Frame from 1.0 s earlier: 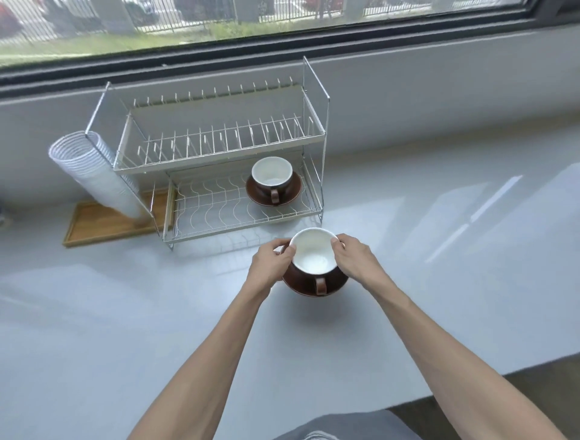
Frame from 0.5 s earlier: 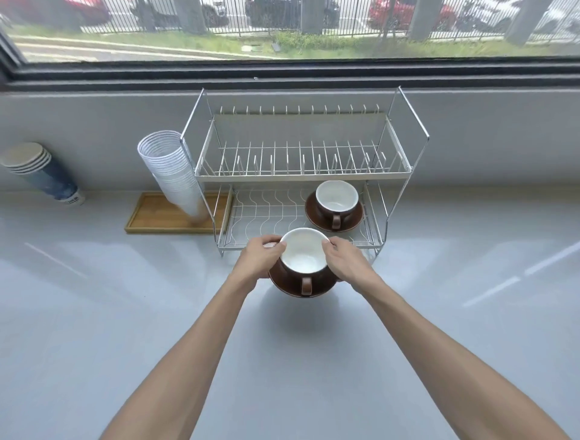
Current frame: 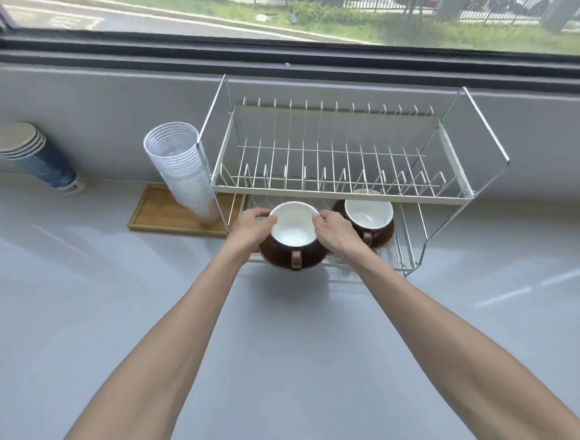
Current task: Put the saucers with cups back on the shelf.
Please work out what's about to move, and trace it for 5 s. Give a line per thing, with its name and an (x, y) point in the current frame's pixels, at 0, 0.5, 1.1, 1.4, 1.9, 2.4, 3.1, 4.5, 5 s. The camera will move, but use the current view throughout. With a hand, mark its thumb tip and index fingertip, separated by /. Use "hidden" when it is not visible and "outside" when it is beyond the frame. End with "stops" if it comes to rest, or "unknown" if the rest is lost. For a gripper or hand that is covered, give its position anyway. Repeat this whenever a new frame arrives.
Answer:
brown cup with saucer: (295, 236) (282, 218) (278, 216) stops
left hand: (276, 216)/(275, 214) (272, 189)/(263, 197) (280, 194)/(273, 202) (277, 208)/(267, 205) (321, 216)/(309, 215) (348, 207)/(334, 209) (352, 216)/(339, 219) (282, 214)/(273, 197) (263, 211)/(249, 202)
right hand: (318, 213)/(315, 230) (307, 207)/(300, 216) (298, 199)/(296, 207) (307, 213)/(303, 215) (365, 221)/(358, 219) (390, 208)/(395, 209) (391, 214)/(388, 213) (323, 208)/(329, 204) (301, 201)/(307, 209)

